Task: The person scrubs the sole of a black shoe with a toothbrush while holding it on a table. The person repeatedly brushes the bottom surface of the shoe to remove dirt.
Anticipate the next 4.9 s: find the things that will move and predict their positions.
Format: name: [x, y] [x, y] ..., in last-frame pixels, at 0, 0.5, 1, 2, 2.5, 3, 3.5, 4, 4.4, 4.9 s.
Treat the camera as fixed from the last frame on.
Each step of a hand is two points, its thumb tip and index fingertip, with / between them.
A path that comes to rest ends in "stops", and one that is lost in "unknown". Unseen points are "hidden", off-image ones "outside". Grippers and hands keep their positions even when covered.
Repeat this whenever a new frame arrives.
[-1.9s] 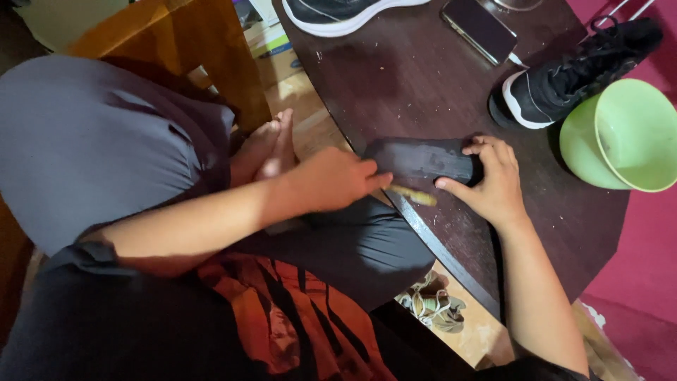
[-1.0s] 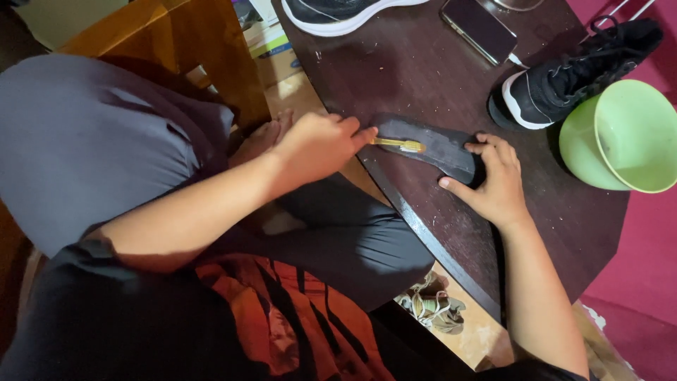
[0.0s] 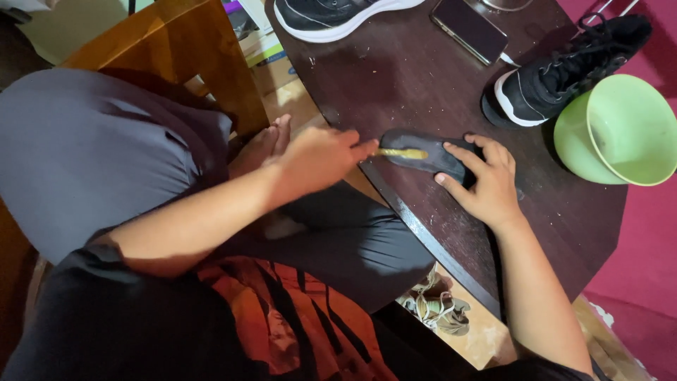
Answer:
dark gray shoe insole: [440, 155] [439, 160] [438, 161] [413, 180] [419, 174] [422, 170] [424, 175] [426, 173] [428, 169] [431, 166]
yellow toothbrush: [381, 152] [372, 135] [372, 154] [378, 149] [388, 183] [372, 146] [383, 185] [392, 229] [385, 207] [367, 235]
left hand: [359, 155]/[366, 149] [341, 147]/[360, 131] [343, 154]/[360, 146] [353, 157]/[362, 147] [370, 183]/[368, 178] [354, 149]/[354, 145] [369, 188]/[355, 187] [374, 225]/[384, 220] [368, 206]/[372, 203] [358, 231]/[348, 229]
right hand: [439, 179]/[447, 146] [441, 180]/[445, 150] [440, 183]/[445, 150] [436, 180]/[429, 160] [444, 172]/[434, 156] [444, 171]/[438, 155] [444, 173]/[437, 155] [444, 172]/[439, 155] [443, 173]/[447, 159] [443, 168]/[449, 156]

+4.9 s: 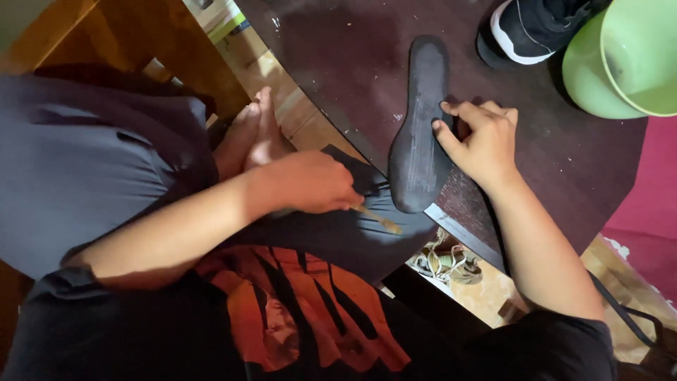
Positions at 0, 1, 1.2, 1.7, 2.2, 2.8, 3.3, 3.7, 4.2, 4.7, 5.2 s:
dark gray shoe insole: [424, 125] [398, 125] [399, 124] [398, 126] [405, 113] [421, 113] [421, 111] [404, 87] [392, 109] [390, 137] [391, 143]
yellow toothbrush: [362, 210] [351, 75] [367, 107] [366, 161] [363, 175] [374, 149] [379, 191] [367, 110] [362, 96] [373, 110] [349, 78]
left hand: [351, 207]/[341, 206] [332, 85]/[329, 87] [349, 114]/[354, 110] [349, 159]/[351, 158] [352, 173]/[344, 168] [349, 153]/[356, 144] [357, 186]/[361, 178] [346, 117]/[353, 107] [342, 104]/[343, 100] [347, 119]/[360, 109] [322, 89]/[332, 78]
right hand: [439, 126]/[444, 111] [412, 167]/[421, 107] [411, 170]/[425, 103] [414, 207]/[422, 104] [428, 131]/[429, 105] [425, 130]/[447, 101] [429, 130]/[445, 99] [423, 171]/[439, 123] [387, 194]/[395, 179] [386, 222]/[407, 205] [386, 218]/[407, 206]

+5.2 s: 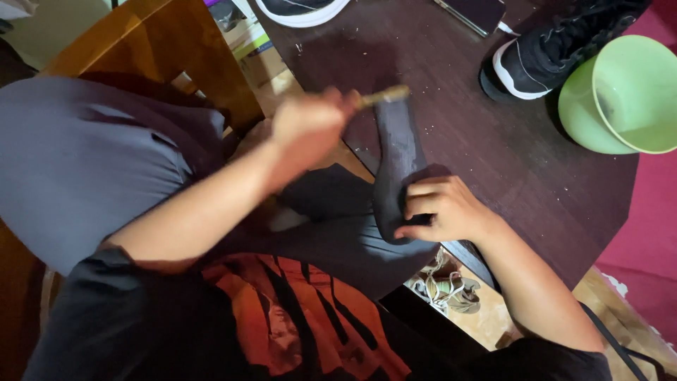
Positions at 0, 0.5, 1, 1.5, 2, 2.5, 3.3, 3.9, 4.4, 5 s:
dark gray shoe insole: [400, 161] [398, 161] [390, 145] [398, 126] [392, 116] [386, 105] [403, 139] [413, 133] stops
yellow toothbrush: [364, 101] [382, 136] [357, 101] [382, 148] [376, 133] [383, 159] [380, 171] [377, 173] [376, 180] [374, 166]
left hand: [339, 109]/[348, 100] [357, 142]/[372, 129] [343, 104]/[337, 102] [366, 154]/[364, 147] [354, 140]/[366, 129] [369, 162]/[377, 153] [367, 171]/[360, 167] [358, 172]/[361, 164] [356, 177]/[356, 175] [353, 168]/[349, 163]
right hand: [392, 231]/[412, 221] [390, 222]/[405, 215] [390, 205]/[403, 195] [403, 184]/[410, 175] [401, 196]/[406, 168] [404, 182]/[405, 173] [415, 167]/[407, 153] [423, 160]/[416, 146] [427, 157]/[419, 144] [428, 156]/[421, 144]

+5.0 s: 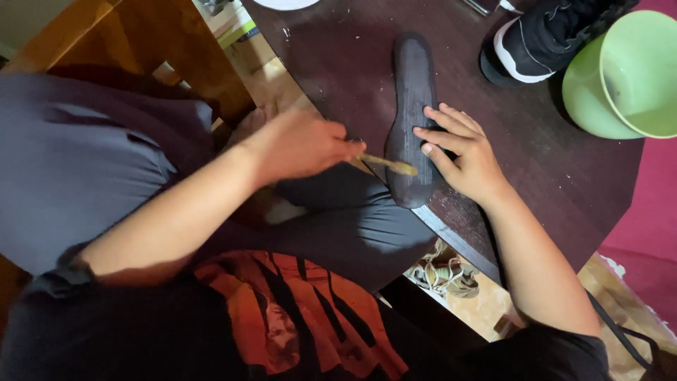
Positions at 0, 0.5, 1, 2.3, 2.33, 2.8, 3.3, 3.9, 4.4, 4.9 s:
dark gray shoe insole: [414, 121] [415, 122] [413, 151] [390, 152] [390, 151] [388, 147] [380, 126] [375, 114] [374, 100] [375, 89]
yellow toothbrush: [369, 159] [364, 114] [358, 105] [344, 78] [344, 79] [364, 112] [335, 70] [347, 91] [372, 132] [358, 109]
left hand: [347, 161]/[343, 156] [343, 119]/[340, 116] [337, 113]/[347, 101] [324, 85]/[331, 75] [326, 92]/[334, 80] [344, 121]/[351, 110] [316, 87]/[321, 77] [329, 101]/[330, 95] [353, 143]/[362, 130] [340, 117]/[341, 110]
right hand: [426, 146]/[417, 133] [426, 147]/[418, 133] [391, 188]/[393, 163] [391, 193]/[390, 171] [391, 192]/[390, 170] [394, 185]/[391, 166] [386, 199]/[393, 159] [390, 187]/[397, 157] [399, 182]/[398, 165] [397, 175]/[401, 165]

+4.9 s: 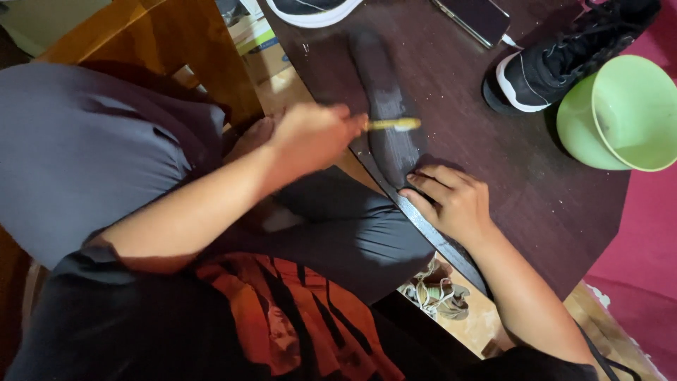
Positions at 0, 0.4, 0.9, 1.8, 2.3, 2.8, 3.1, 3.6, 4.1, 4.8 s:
dark gray shoe insole: [388, 108] [400, 102] [409, 99] [409, 124] [411, 138] [413, 153] [413, 157] [412, 159] [412, 156] [401, 131]
yellow toothbrush: [371, 125] [379, 159] [380, 160] [375, 123] [367, 113] [372, 120] [376, 122] [368, 89] [397, 142] [489, 190]
left hand: [354, 131]/[354, 125] [367, 165]/[366, 158] [366, 162]/[370, 160] [358, 131]/[346, 132] [353, 116]/[342, 123] [354, 125]/[362, 117] [359, 129]/[362, 124] [347, 101]/[353, 87] [375, 148]/[384, 141] [414, 195]/[431, 180]
right hand: [404, 189]/[408, 180] [408, 185]/[415, 177] [414, 180]/[419, 175] [408, 200]/[429, 208] [408, 219]/[433, 222] [413, 238]/[439, 231] [414, 241]/[441, 232] [414, 239]/[441, 234] [412, 234]/[438, 230] [476, 184]/[440, 168]

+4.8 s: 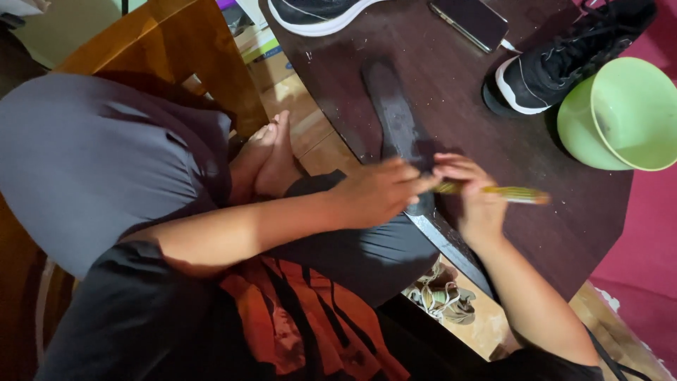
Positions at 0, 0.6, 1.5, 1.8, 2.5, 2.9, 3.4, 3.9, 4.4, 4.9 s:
dark gray shoe insole: [401, 134] [403, 152] [410, 144] [412, 145] [413, 144] [413, 153] [408, 154] [408, 154] stops
yellow toothbrush: [489, 192] [483, 153] [473, 154] [478, 155] [489, 149] [474, 147] [465, 163] [463, 167] stops
left hand: [415, 197]/[431, 182] [381, 222]/[396, 167] [364, 217]/[404, 155] [366, 218]/[403, 155] [363, 217]/[405, 156] [364, 222]/[403, 167] [429, 160]/[434, 127] [410, 127]/[429, 123] [424, 119]/[421, 123] [401, 74]/[413, 84]
right hand: [475, 186]/[440, 170] [473, 156]/[468, 139] [456, 159]/[449, 151] [460, 160]/[453, 151] [470, 155]/[464, 142] [455, 149]/[449, 145] [420, 179]/[436, 148] stops

